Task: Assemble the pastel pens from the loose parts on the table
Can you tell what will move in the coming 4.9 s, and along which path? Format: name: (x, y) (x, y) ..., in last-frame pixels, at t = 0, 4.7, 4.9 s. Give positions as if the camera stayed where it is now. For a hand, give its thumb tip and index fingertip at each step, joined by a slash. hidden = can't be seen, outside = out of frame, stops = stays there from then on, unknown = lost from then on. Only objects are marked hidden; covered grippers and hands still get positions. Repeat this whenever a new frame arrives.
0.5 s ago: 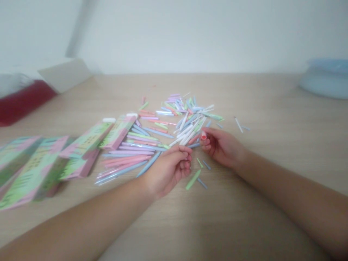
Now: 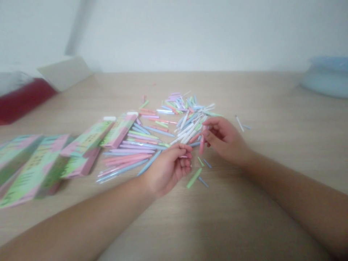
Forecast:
pink pen barrel: (202, 144) (239, 182) (220, 184)
left hand: (190, 154)/(191, 150) (188, 147)/(189, 150) (188, 147)/(189, 150)
right hand: (202, 133)/(203, 127) (204, 168)/(210, 171) (206, 170)/(214, 172)

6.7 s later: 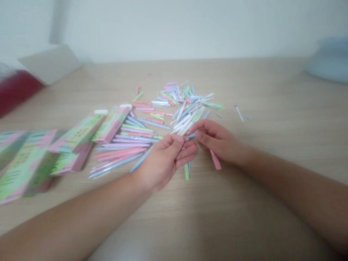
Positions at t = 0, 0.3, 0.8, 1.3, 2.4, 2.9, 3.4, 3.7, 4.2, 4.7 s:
pink pen barrel: (215, 159) (210, 159) (209, 155) (212, 152) (211, 154) (211, 155) (211, 154) (211, 155) (211, 155) (206, 158)
left hand: (184, 138)/(183, 142) (191, 139)/(192, 144) (185, 147)/(184, 133) (189, 148)/(177, 125) (190, 145)/(182, 127) (188, 143)/(184, 130) (187, 145)/(185, 132) (186, 146)/(186, 134) (188, 147)/(188, 133) (181, 139)/(189, 127)
right hand: (192, 137)/(192, 133) (188, 148)/(190, 147) (190, 146)/(191, 147) (192, 144)/(195, 146) (191, 145)/(194, 148) (191, 147)/(194, 148) (191, 148)/(194, 147) (191, 147)/(194, 147) (191, 148)/(193, 149) (187, 148)/(187, 151)

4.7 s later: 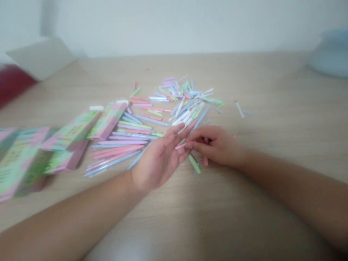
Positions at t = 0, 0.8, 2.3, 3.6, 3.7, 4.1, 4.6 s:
pink pen barrel: (206, 155) (201, 136) (192, 133) (185, 140) (185, 142) (186, 144) (186, 149)
left hand: (179, 135)/(188, 123) (181, 141)/(190, 130) (184, 138)/(196, 133) (183, 134)/(188, 135) (181, 135)/(187, 141) (181, 141)/(188, 148) (183, 144)/(188, 158)
right hand: (186, 145)/(186, 148) (198, 116)/(199, 128) (197, 115)/(199, 124) (187, 143)/(188, 149) (186, 147)/(187, 151) (188, 139)/(188, 138) (189, 139)/(187, 141)

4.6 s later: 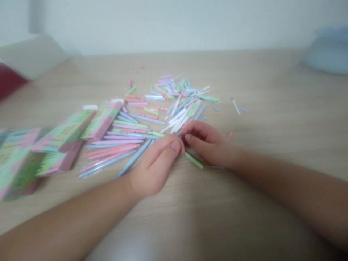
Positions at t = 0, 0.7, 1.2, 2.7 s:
green pen barrel: (194, 160) (190, 154) (190, 156) hidden
left hand: (179, 142)/(184, 156) (183, 159)/(186, 152) (186, 160)/(188, 149) (195, 162)/(189, 153)
right hand: (185, 137)/(183, 139) (191, 132)/(183, 131) (192, 127)/(187, 130) (153, 94)/(152, 92)

